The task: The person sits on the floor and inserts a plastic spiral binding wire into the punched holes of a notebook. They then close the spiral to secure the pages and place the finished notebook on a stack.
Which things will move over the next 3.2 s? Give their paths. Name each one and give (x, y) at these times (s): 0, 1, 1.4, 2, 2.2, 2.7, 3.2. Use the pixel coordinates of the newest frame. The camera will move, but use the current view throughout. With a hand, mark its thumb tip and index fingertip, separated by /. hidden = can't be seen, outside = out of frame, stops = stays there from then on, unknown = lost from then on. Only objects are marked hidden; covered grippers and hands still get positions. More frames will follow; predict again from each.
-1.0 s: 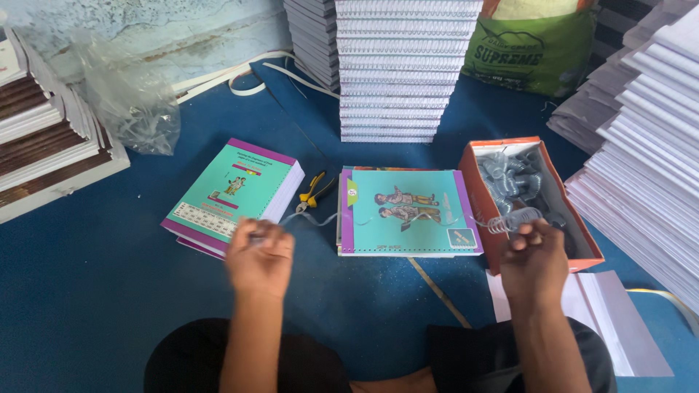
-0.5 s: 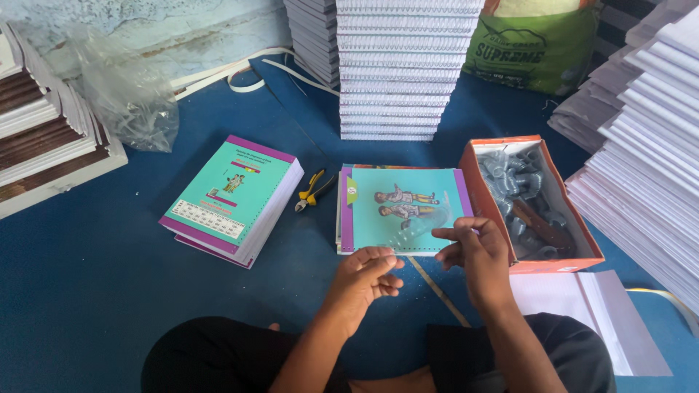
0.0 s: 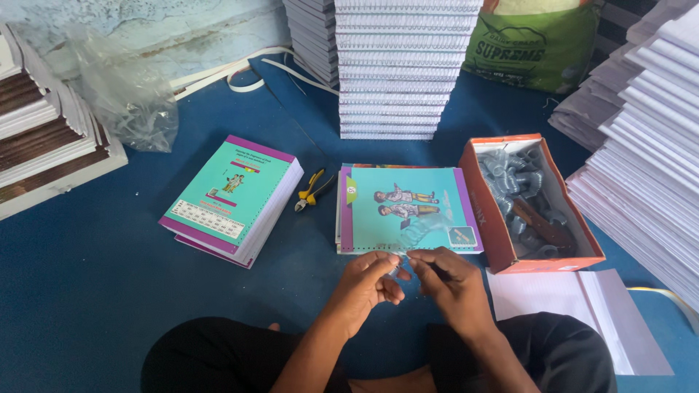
clear plastic spiral binding coil: (411, 240) (418, 245) (418, 247) (447, 234) (454, 229) (484, 213) (508, 216)
left hand: (392, 257)/(403, 265) (403, 269)/(400, 255) (407, 271)/(406, 261) (364, 251)/(368, 249) (326, 232)/(335, 238) (235, 216)/(243, 218) (196, 235)/(195, 232)
right hand: (417, 266)/(410, 257) (423, 260)/(420, 261) (432, 257)/(424, 261) (473, 235)/(463, 241) (485, 226)/(476, 234) (527, 209)/(520, 216) (547, 209)/(542, 210)

